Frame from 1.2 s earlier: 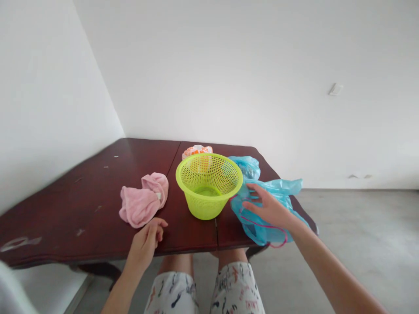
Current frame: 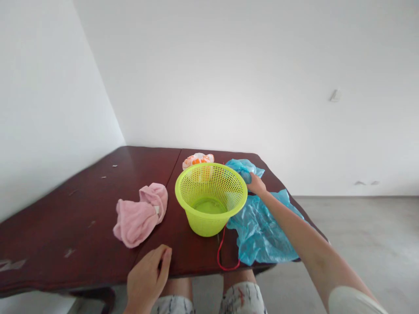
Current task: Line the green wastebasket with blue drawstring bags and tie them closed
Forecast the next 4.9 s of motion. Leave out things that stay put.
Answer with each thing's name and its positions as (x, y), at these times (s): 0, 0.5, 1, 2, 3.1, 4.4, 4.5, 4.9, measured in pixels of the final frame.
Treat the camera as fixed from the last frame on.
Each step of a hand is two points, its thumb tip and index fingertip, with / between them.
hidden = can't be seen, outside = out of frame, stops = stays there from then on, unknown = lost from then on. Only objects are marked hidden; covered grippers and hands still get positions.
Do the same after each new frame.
blue drawstring bag: (245, 170) (287, 174) (256, 261) outside outside outside outside outside
left hand: (167, 251)/(169, 252) (164, 261)/(174, 273) (231, 268)/(230, 258) outside/(219, 306) (165, 256)/(163, 256) outside outside outside
right hand: (243, 185)/(248, 174) (291, 203)/(297, 194) (269, 288)/(275, 260) (259, 293)/(256, 301) (256, 294)/(256, 304) (288, 272)/(294, 296) (278, 277)/(284, 308) outside

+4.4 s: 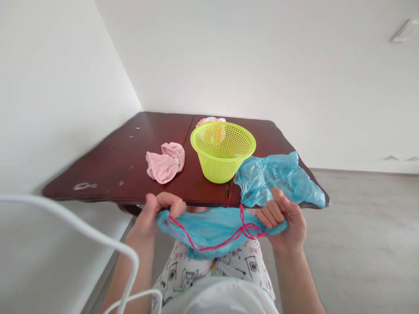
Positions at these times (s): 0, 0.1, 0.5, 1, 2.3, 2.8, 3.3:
blue drawstring bag: (219, 230) (221, 231) (193, 229) (200, 239) (219, 245) (207, 247) (223, 244)
left hand: (152, 198)/(164, 219) (172, 215)/(169, 224) (118, 192)/(149, 206) (154, 180)/(181, 207) (179, 187)/(182, 187) (215, 196)/(209, 193) (177, 214)/(192, 206)
right hand: (281, 195)/(283, 211) (272, 198)/(274, 217) (238, 252)/(241, 252) (217, 221)/(218, 215) (252, 223)/(249, 216) (220, 220)/(220, 223) (266, 216)/(255, 210)

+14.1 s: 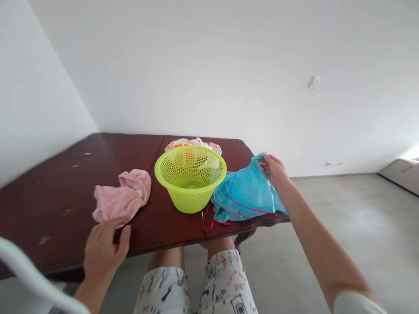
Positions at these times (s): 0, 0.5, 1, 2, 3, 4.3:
blue drawstring bag: (229, 209) (229, 209) (237, 214) (257, 225) outside outside
blue drawstring bag: (252, 190) (236, 158) (242, 169) stops
left hand: (128, 226)/(128, 223) (132, 224)/(132, 223) (130, 225)/(133, 227) (224, 229)/(227, 224) (208, 312)/(207, 294) outside/(184, 280)
right hand: (260, 153)/(260, 160) (250, 145)/(251, 147) unknown

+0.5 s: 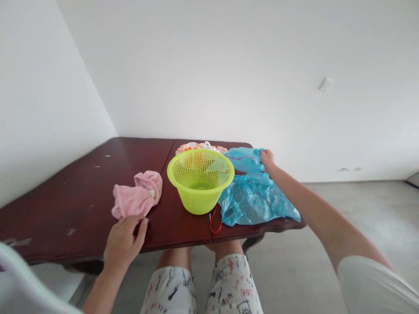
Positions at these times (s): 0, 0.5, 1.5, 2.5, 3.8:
blue drawstring bag: (255, 201) (258, 208) (264, 228) outside outside
blue drawstring bag: (244, 161) (249, 172) stops
left hand: (145, 221)/(145, 221) (144, 222)/(145, 225) (231, 232)/(234, 227) (216, 309)/(214, 293) outside/(193, 278)

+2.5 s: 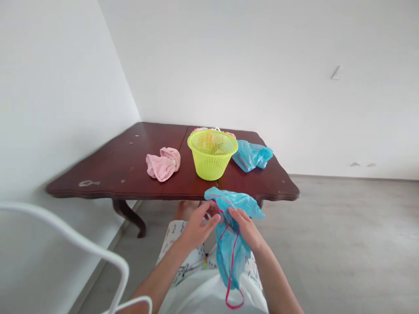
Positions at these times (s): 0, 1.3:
left hand: (220, 214)/(219, 214) (201, 242)/(205, 207)
right hand: (227, 209)/(224, 216) (243, 211)/(247, 218)

